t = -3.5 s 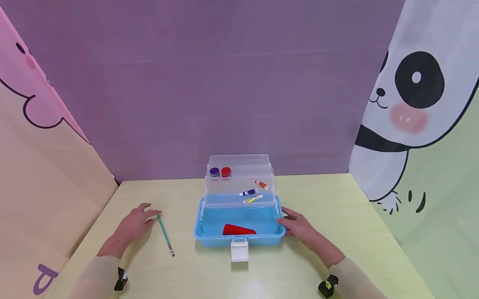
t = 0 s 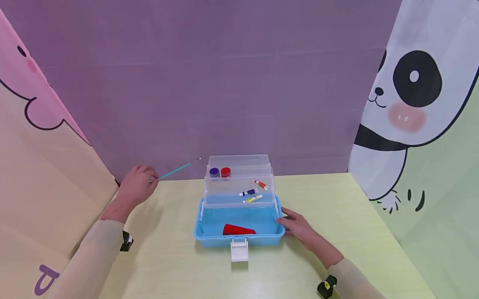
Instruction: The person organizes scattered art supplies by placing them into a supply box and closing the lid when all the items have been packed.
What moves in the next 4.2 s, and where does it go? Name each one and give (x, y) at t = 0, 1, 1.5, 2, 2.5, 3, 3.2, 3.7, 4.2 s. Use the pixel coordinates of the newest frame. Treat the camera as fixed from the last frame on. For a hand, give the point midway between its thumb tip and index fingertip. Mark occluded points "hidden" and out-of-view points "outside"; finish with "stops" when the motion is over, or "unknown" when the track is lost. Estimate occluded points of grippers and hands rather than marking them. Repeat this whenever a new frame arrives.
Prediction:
teal paintbrush: (175, 171) (189, 155) (198, 151) (212, 145) (225, 144) (238, 147) (240, 148) (243, 150) (243, 153)
left hand: (153, 180) (166, 164) (175, 158) (188, 151) (202, 150) (214, 150) (217, 151) (220, 153) (220, 154)

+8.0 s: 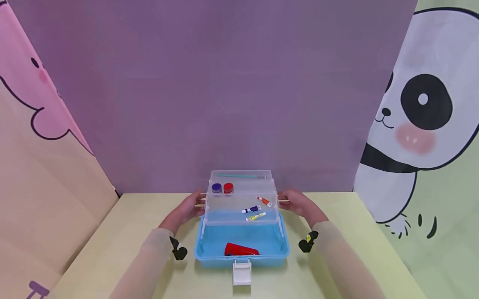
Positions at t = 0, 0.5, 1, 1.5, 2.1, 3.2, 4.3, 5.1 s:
left hand: (199, 190) (201, 189) (200, 186) (199, 184) (198, 179) (193, 180) (197, 183) (194, 195)

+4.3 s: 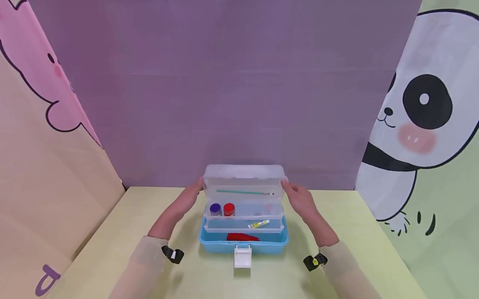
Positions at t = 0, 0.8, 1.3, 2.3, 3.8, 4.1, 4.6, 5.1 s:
left hand: (201, 178) (198, 189) (199, 196) (199, 217) (200, 225) stops
right hand: (277, 182) (277, 192) (276, 198) (278, 219) (276, 229) stops

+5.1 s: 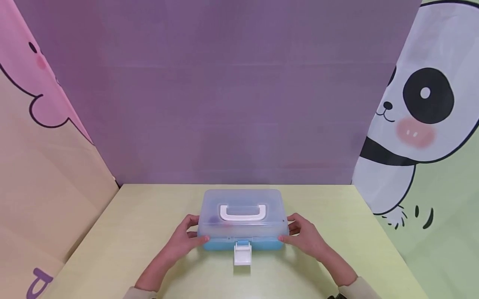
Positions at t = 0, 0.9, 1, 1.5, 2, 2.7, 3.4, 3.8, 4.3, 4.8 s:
right hand: (274, 227) (274, 229) (274, 229) (273, 229) (271, 227) (248, 257) (239, 257) (238, 257) (239, 254) (244, 241)

